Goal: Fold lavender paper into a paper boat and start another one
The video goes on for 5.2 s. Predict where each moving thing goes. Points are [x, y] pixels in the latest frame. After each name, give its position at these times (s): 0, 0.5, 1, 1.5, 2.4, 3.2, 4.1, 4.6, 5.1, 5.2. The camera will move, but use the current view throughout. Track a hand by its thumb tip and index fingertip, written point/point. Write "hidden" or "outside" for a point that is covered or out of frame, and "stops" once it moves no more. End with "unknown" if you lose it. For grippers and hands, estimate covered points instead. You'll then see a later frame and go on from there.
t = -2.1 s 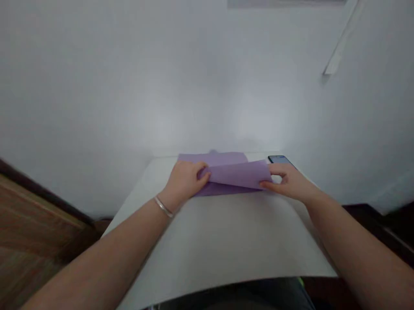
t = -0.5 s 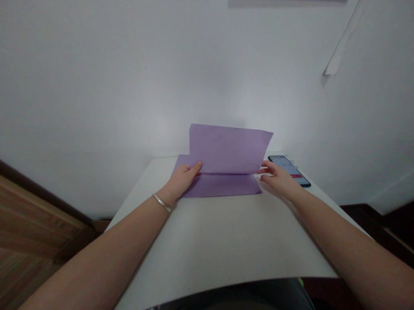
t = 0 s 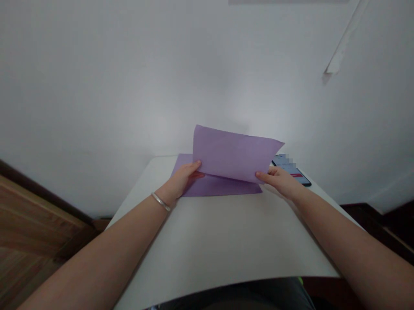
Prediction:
lavender paper sheet: [233, 156] [230, 176] [232, 185] [234, 189] [236, 192] [234, 191] [233, 195] stops
left hand: [203, 162]/[208, 163] [208, 167]/[209, 168] [208, 169]/[202, 155] [211, 170]/[208, 164] [210, 171]/[210, 167] [209, 164]/[209, 162] [210, 179]/[211, 173] [205, 177]/[206, 173] stops
right hand: [255, 174]/[250, 177] [254, 181]/[248, 186] [252, 169]/[250, 170] [251, 170]/[251, 169] [250, 171]/[249, 166] [220, 171]/[215, 161] [219, 176]/[218, 172] [218, 176]/[215, 170] [220, 175]/[220, 171] [226, 175]/[226, 172]

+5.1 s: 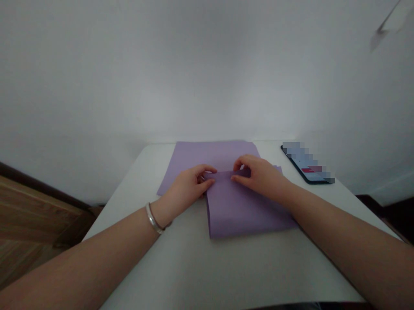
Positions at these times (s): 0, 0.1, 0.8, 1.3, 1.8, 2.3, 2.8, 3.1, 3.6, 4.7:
left hand: [214, 182]/[217, 174] [213, 181]/[217, 174] [213, 179]/[213, 172] [214, 181]/[211, 171] [214, 180]/[209, 172] [216, 177]/[212, 170] [221, 176]/[215, 172] [222, 171]/[227, 165] [226, 179]/[226, 167] [218, 171]/[216, 172]
right hand: [235, 177]/[235, 172] [243, 178]/[242, 173] [267, 184]/[263, 173] [267, 178]/[266, 173] [268, 168]/[275, 172] [267, 165]/[270, 167] [238, 175]/[232, 167] [250, 171]/[240, 163] [245, 175]/[231, 167] [220, 170]/[220, 170]

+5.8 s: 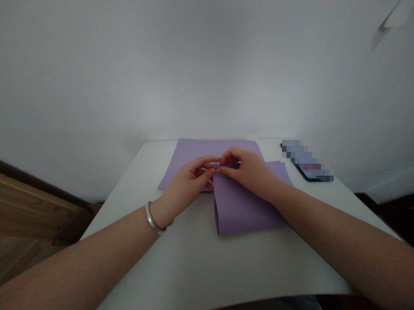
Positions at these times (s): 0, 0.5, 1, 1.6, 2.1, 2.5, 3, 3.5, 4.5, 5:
lavender paper sheet: [251, 197] [244, 205] [241, 195] [241, 193] [242, 192] [242, 192] [242, 193] [240, 191] stops
left hand: [219, 171]/[220, 162] [211, 167]/[213, 159] [208, 163]/[210, 157] [205, 166]/[210, 162] [201, 174]/[214, 171] [201, 176]/[214, 176] [219, 188]/[214, 178] [228, 200]/[214, 175] [229, 194]/[223, 178] [235, 200]/[223, 176]
right hand: [219, 168]/[221, 165] [241, 177]/[232, 169] [268, 173]/[260, 167] [274, 167]/[270, 167] [270, 166]/[263, 168] [271, 166]/[262, 168] [260, 179]/[262, 169] [256, 187]/[260, 167] [255, 191]/[248, 183] [248, 204]/[246, 180]

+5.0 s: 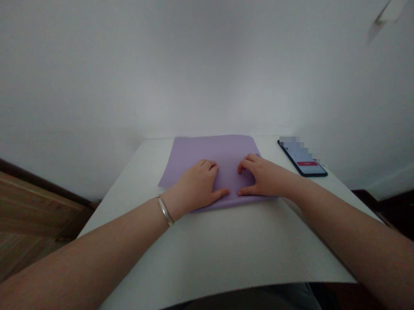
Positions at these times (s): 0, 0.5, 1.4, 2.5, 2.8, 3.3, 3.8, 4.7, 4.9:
left hand: [228, 190]/[219, 170] [232, 196]/[220, 169] [230, 199]/[218, 169] [222, 188]/[217, 169] [219, 186]/[217, 170] [227, 195]/[216, 170] [228, 191]/[219, 168] [232, 207]/[219, 166] [229, 208]/[218, 166]
right hand: [240, 193]/[239, 174] [240, 196]/[238, 173] [259, 182]/[253, 173] [270, 175]/[265, 176] [271, 174]/[265, 179] [268, 160]/[261, 163] [235, 197]/[237, 183] [236, 206]/[237, 183] [244, 205]/[244, 184]

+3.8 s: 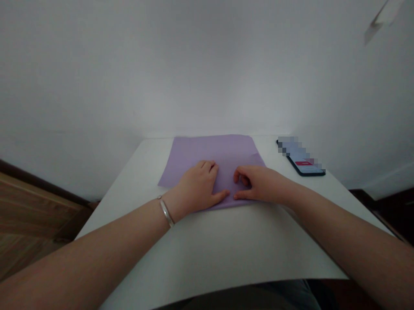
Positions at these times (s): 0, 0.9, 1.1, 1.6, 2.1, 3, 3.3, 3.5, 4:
lavender paper sheet: [231, 183] [231, 184] [231, 184] [231, 185] [230, 186] [230, 180] [230, 170] [231, 166] [227, 162]
left hand: [228, 191]/[219, 169] [232, 208]/[219, 166] [229, 209]/[218, 166] [227, 209]/[217, 168] [225, 210]/[216, 168] [228, 204]/[226, 174] [232, 192]/[227, 185] [233, 182]/[228, 184] [232, 180]/[228, 181]
right hand: [235, 198]/[237, 183] [236, 206]/[237, 184] [244, 206]/[244, 185] [260, 205]/[255, 185] [279, 203]/[272, 188] [241, 199]/[242, 202] [247, 179]/[249, 183] [246, 178]/[246, 181] [239, 178]/[239, 180]

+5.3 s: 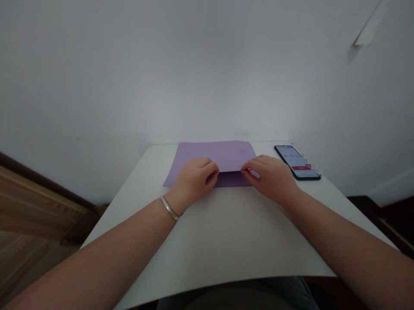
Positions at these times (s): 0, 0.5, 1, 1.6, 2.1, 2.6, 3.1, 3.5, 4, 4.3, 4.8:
lavender paper sheet: [223, 162] [222, 162] [222, 161] [223, 162] [222, 163] [223, 162] [226, 166] [228, 169] [229, 164] [229, 157] [231, 163]
left hand: [216, 173]/[216, 175] [227, 178]/[224, 179] [227, 178]/[225, 178] [217, 175]/[217, 177] [205, 175]/[206, 175] [197, 173]/[198, 173] [213, 175]/[220, 162] [212, 170]/[217, 168] [214, 185]/[225, 170] [218, 175]/[220, 171] [221, 171]/[221, 172]
right hand: [245, 170]/[244, 171] [235, 176]/[236, 181] [233, 176]/[236, 179] [239, 174]/[238, 177] [250, 172]/[245, 173] [253, 171]/[249, 171] [243, 173]/[240, 173] [243, 183]/[235, 172] [241, 183]/[236, 183] [249, 173]/[248, 167] [249, 161]/[254, 163]

